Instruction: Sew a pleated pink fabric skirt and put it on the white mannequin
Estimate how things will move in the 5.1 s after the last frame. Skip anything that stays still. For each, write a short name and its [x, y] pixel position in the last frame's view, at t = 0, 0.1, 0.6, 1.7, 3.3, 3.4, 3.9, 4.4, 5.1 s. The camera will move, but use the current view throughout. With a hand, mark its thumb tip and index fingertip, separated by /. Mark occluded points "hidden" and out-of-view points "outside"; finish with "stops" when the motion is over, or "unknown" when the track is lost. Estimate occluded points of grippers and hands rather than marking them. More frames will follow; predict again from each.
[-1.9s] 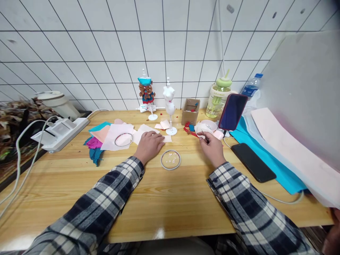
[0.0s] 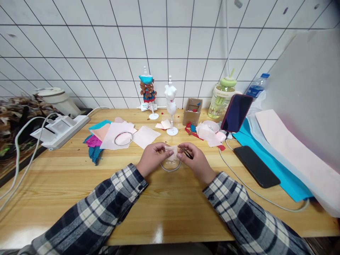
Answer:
small pale pink fabric piece: [172, 152] [171, 150] [172, 151] [180, 148] [172, 148] [173, 148] [176, 149] [172, 146] [175, 151]
small dark thread snips: [187, 152] [183, 151] [184, 151] [195, 145] [189, 147] [186, 148] [190, 150] [189, 150] [186, 153]
left hand: [174, 152]/[171, 152] [174, 151]/[170, 151] [172, 148]/[171, 148] [178, 153]/[174, 140] [176, 151]/[177, 152] [176, 151]/[177, 150] [181, 158]/[181, 153] [173, 148]/[171, 150] [178, 154]/[176, 153]
right hand: [177, 155]/[178, 147] [175, 156]/[176, 151] [175, 156]/[176, 154] [187, 146]/[188, 147] [181, 150]/[180, 151] [181, 150]/[179, 152] [181, 152]/[183, 153] [186, 146]/[182, 151] [178, 155]/[181, 155]

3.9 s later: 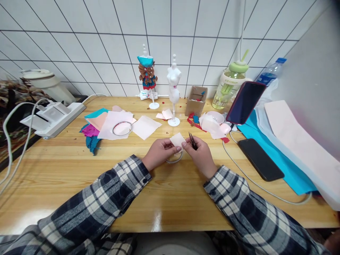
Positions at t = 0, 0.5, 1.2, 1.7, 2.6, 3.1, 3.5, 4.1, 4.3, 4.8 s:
left hand: [184, 149]/[183, 144] [175, 139]/[173, 141] [181, 146]/[178, 145] [178, 142]/[173, 139] [182, 145]/[178, 146] [177, 143]/[178, 140] [173, 145]/[178, 145] [178, 143]/[179, 140] [180, 145]/[177, 145] [179, 144]/[177, 148]
right hand: [183, 143]/[186, 145] [189, 138]/[184, 143] [180, 146]/[183, 146] [182, 145]/[185, 146] [184, 143]/[186, 144] [183, 145]/[185, 144] [188, 143]/[186, 139] [184, 143]/[185, 141] [181, 145]/[182, 142] [186, 141]/[187, 143]

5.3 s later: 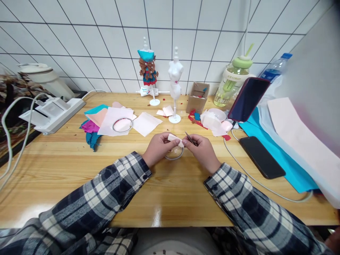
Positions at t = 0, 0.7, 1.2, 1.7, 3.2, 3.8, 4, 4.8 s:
small pale pink fabric piece: [176, 140] [176, 135] [178, 140] [177, 139] [177, 135] [171, 132] stops
small dark thread snips: [191, 139] [192, 138] [191, 139] [193, 136] [190, 139] [179, 142] stops
left hand: [183, 142]/[179, 144] [184, 140]/[182, 141] [184, 140]/[180, 143] [182, 139]/[179, 142] [181, 142]/[180, 140] [176, 134]/[176, 139] stops
right hand: [182, 141]/[183, 143] [182, 139]/[185, 143] [182, 141]/[182, 143] [185, 139]/[186, 143] [183, 140]/[184, 144] [177, 147]/[177, 149] stops

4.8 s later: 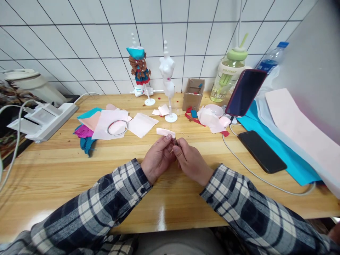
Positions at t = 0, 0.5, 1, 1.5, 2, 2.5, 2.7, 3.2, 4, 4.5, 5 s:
left hand: [171, 135]/[172, 139] [172, 135]/[172, 139] [174, 136]/[174, 141] [174, 136]/[174, 141] [171, 133]/[169, 134] [173, 136]/[172, 135] [174, 137]/[173, 137] [176, 140]/[175, 139] [175, 140]/[175, 138] [176, 141]/[175, 139] [172, 136]/[170, 135]
right hand: [173, 146]/[175, 151] [174, 146]/[174, 150] [174, 146]/[175, 150] [174, 146]/[176, 151] [181, 139]/[180, 149] [180, 141]/[182, 152] [180, 141]/[181, 152] [179, 142]/[182, 152] [179, 142]/[182, 153] [178, 143]/[183, 153] [179, 141]/[179, 150]

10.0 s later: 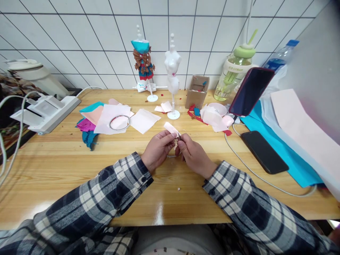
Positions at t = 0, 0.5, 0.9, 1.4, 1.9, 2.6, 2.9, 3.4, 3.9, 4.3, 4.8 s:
small pale pink fabric piece: [171, 129] [171, 129] [171, 129] [170, 128] [171, 130] [173, 131] [173, 131] [171, 129] [154, 116] stops
small dark thread snips: [180, 138] [180, 138] [180, 137] [179, 138] [182, 139] [181, 140] [180, 141] [179, 139] [178, 187] [176, 164] [183, 148]
left hand: [177, 135]/[176, 137] [177, 134]/[176, 137] [177, 134]/[176, 135] [176, 133]/[175, 134] [177, 136]/[174, 135] [179, 139]/[176, 138] [179, 139]/[175, 138] [176, 135]/[172, 134] [159, 121]/[157, 122] stops
right hand: [178, 142]/[178, 146] [178, 142]/[179, 146] [178, 141]/[179, 146] [178, 142]/[180, 148] [185, 135]/[185, 146] [183, 137]/[185, 149] [181, 137]/[182, 147] [182, 137]/[183, 147] [177, 193]/[175, 189] [174, 168]/[171, 163] [177, 150]/[173, 150]

